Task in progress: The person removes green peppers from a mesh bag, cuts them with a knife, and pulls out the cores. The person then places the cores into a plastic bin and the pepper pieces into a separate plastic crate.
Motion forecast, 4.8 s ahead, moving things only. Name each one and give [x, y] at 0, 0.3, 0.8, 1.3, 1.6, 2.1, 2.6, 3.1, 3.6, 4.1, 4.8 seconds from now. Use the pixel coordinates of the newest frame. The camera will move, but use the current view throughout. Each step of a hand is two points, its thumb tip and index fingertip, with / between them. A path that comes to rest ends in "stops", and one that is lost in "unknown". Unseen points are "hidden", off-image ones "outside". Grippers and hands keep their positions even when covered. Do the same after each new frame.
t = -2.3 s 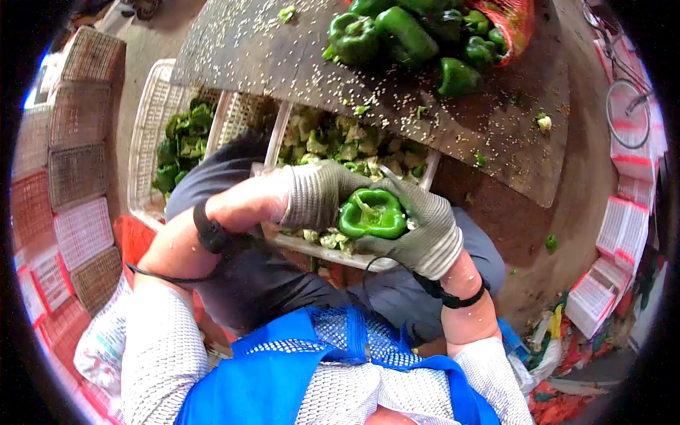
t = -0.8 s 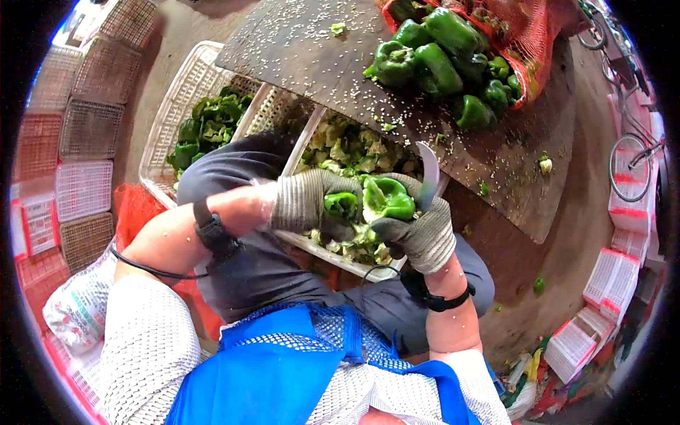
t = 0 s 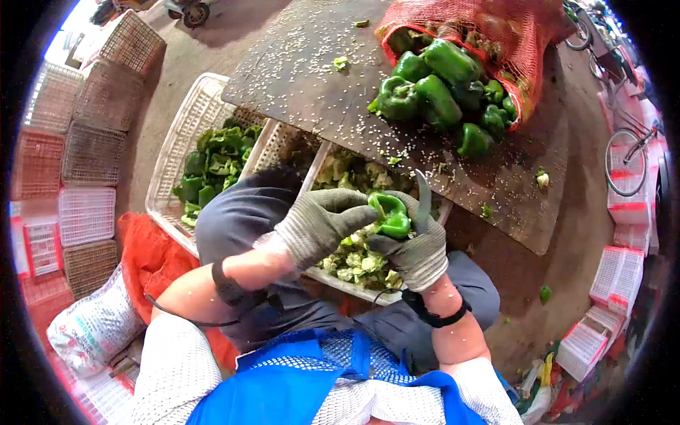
curved knife: [423, 202] [409, 190] [389, 236] [399, 217] [394, 224] [386, 236] [446, 206] [450, 181] [444, 183] [441, 189] [454, 180]
green bell pepper: [390, 215] [387, 212] [376, 231] [384, 209] [362, 224] [393, 240] [422, 229] [421, 202] [414, 202] [419, 206] [426, 206]
left hand: [372, 213]/[371, 209] [374, 193]/[372, 202] [385, 188]/[393, 208] [402, 236]/[396, 224] [382, 251]/[377, 246] [439, 254]/[427, 262] [396, 246]/[408, 234] [404, 194]/[400, 208] [394, 174]/[402, 183] [404, 170]/[405, 185] [406, 238]/[418, 211]
right hand: [363, 240]/[388, 194] [364, 229]/[392, 192] [361, 246]/[388, 209] [387, 230]/[394, 199] [345, 259]/[372, 211] [364, 264]/[366, 220] [393, 248]/[417, 202] [411, 206]/[416, 182] [390, 214]/[409, 183] [395, 215]/[414, 190] [450, 206]/[417, 188]

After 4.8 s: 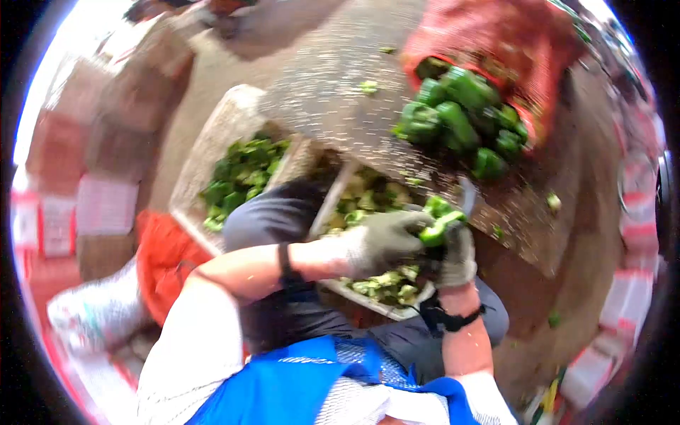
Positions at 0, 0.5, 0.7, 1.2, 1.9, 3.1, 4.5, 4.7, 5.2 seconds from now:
curved knife: [466, 200] [461, 225] [474, 225] [477, 215] [475, 216] hidden hidden hidden [485, 207]
green bell pepper: [440, 222] [217, 201] hidden hidden hidden hidden hidden hidden hidden
round green bell pepper: [419, 122] [419, 122] [419, 122] [428, 121] [421, 171] [435, 204] [437, 210] [443, 209] [438, 217]
left hand: [420, 251]/[433, 227] [231, 214]/[228, 190] [284, 175]/[280, 136] [458, 138]/[443, 103] [446, 202]/[438, 147] [440, 232]/[475, 171] [456, 235]/[458, 201] [466, 233]/[469, 194] [446, 248]/[452, 189]
right hand: [461, 222]/[432, 206] [433, 244]/[425, 223] [436, 243]/[437, 222] [453, 227]/[447, 221] [444, 229]/[447, 212] [392, 232]/[388, 219] [421, 244]/[449, 208] [428, 240]/[460, 200] [444, 234]/[477, 198]

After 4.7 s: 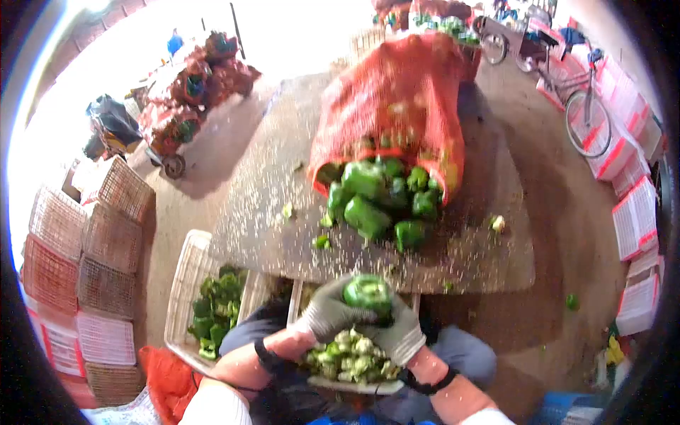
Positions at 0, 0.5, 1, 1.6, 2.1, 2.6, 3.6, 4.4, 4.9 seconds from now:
curved knife: hidden [397, 284] [374, 299] [374, 320] [359, 295] [365, 300] [351, 298] [370, 301] [383, 303]
round green bell pepper: [368, 297] [372, 302] [367, 325] [353, 347] [346, 312] [345, 322] [342, 315] [350, 316] [351, 307]
left hand: [379, 315]/[375, 281] [379, 328]/[366, 279] [364, 344]/[372, 315] [333, 363]/[344, 354] [350, 311]/[342, 296] [338, 326]/[342, 305] [356, 333]/[354, 319] [349, 323]/[355, 319] [349, 306]/[363, 299]
right hand: [353, 329]/[374, 286] [363, 321]/[388, 279] [359, 341]/[374, 302] [351, 360]/[352, 326] [336, 327]/[348, 301] [337, 333]/[346, 301] [331, 331]/[349, 297] [340, 346]/[354, 307] [347, 340]/[363, 300]

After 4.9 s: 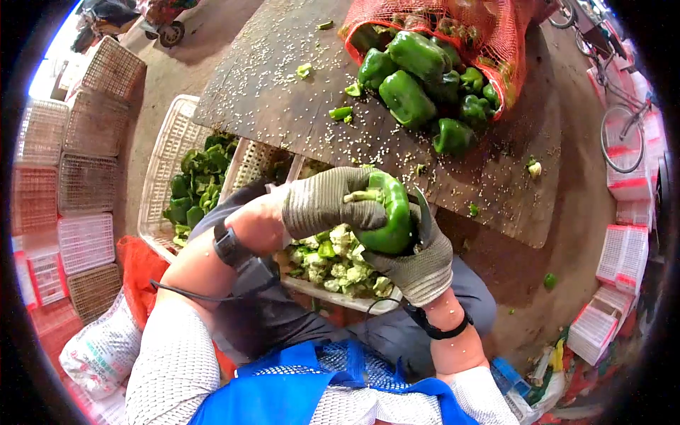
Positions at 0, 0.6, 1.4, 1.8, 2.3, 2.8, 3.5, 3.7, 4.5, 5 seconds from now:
curved knife: [424, 216] [390, 220] [359, 235] [415, 209] [403, 214] [438, 243] [449, 216] [454, 217] [417, 211] [367, 217]
round green bell pepper: [385, 212] [349, 215] [350, 231] [389, 217] [367, 220] [151, 195] hidden hidden hidden hidden
large blocky green bell pepper: [407, 99] [407, 99] [407, 99] [407, 99] [407, 99] [407, 99] [407, 107] [410, 119] [389, 193] [397, 149]
left hand: [395, 215]/[407, 206] [346, 216]/[350, 188] [369, 176]/[360, 170] [351, 180]/[355, 178] [367, 259]/[364, 210] [160, 206]/[149, 182] [420, 111]/[417, 92] [418, 143]/[422, 112] [394, 248]/[383, 145] [438, 203]/[394, 113]
right hand: [365, 256]/[398, 204] [343, 258]/[366, 212] [337, 265]/[354, 222] [373, 247]/[401, 208] [350, 260]/[376, 212] [374, 272]/[390, 242] [420, 237]/[428, 214] [430, 237]/[434, 218] [396, 246]/[385, 235] [343, 228]/[341, 229]

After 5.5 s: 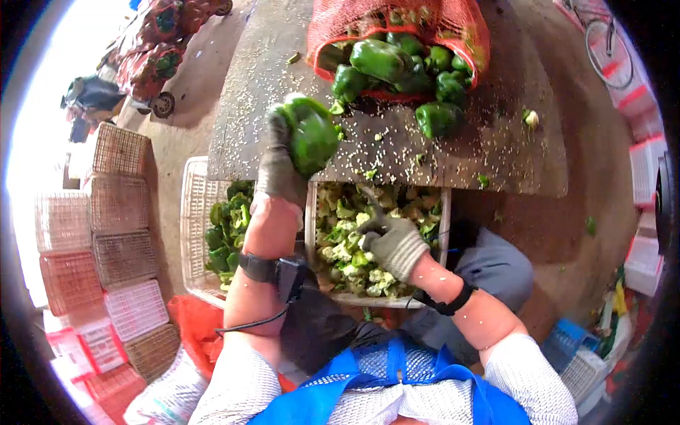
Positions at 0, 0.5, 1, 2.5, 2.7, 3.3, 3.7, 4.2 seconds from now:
curved knife: [374, 204] [427, 176] [433, 171] [465, 169] [475, 167] [430, 168] [184, 206] [290, 184]
large blocky green bell pepper: [308, 135] [383, 176] [394, 195] [441, 194] [448, 190] [415, 198] [183, 231] hidden
pepper top with pale core: hidden hidden hidden [373, 229] [375, 253] [381, 333] [284, 333] [214, 217]
left hand: [275, 120]/[309, 114] [396, 196]/[378, 158] [392, 196]/[387, 158] [328, 242]/[336, 228] [385, 231]/[385, 223] [386, 351]/[406, 317] [302, 366]/[324, 332] [209, 187]/[241, 186]
right hand: [367, 237]/[363, 235] [389, 211]/[411, 155] [393, 216]/[414, 154] [425, 206]/[423, 190] [430, 197]/[433, 179] [401, 210]/[406, 191] [184, 246]/[186, 221] [262, 226]/[284, 180]

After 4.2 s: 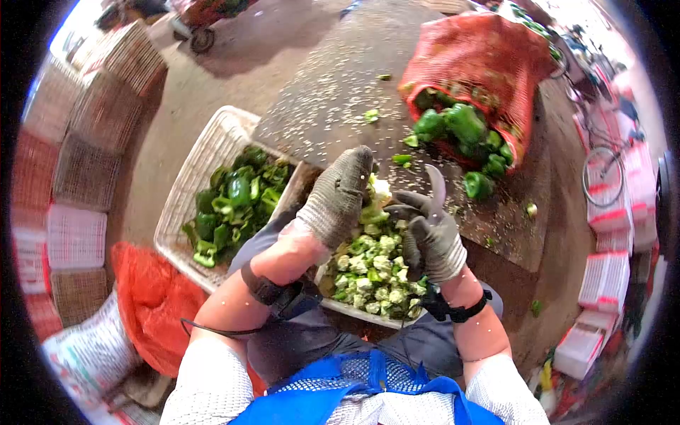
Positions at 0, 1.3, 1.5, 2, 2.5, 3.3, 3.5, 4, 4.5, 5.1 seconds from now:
curved knife: [437, 193] [469, 210] [471, 209] [485, 252] [494, 252] [445, 232] [450, 232] [461, 231] [473, 230] [460, 230]
long green bell pepper: [466, 126] [466, 126] [466, 126] [466, 126] [466, 126] [466, 126] [464, 120] [455, 128] [438, 212] [440, 215]
pepper top with pale core: [376, 189] [452, 220] [445, 223] [478, 280] [494, 275] hidden hidden hidden hidden hidden
left hand: [371, 157]/[371, 171] [444, 245]/[450, 222] [437, 245]/[439, 215] [441, 300]/[444, 285] [337, 236]/[335, 230] [427, 163]/[428, 130] [479, 147]/[493, 126] [474, 127]/[480, 126] [472, 211]/[457, 183] [463, 245]/[460, 177]
right hand: [412, 217]/[406, 184] [443, 225]/[435, 220] [441, 231]/[434, 224] [463, 286]/[457, 265] [475, 269]/[465, 262] [441, 255]/[439, 244] [447, 246]/[444, 238] [466, 238]/[461, 231] [465, 249]/[457, 244] [450, 251]/[443, 242]

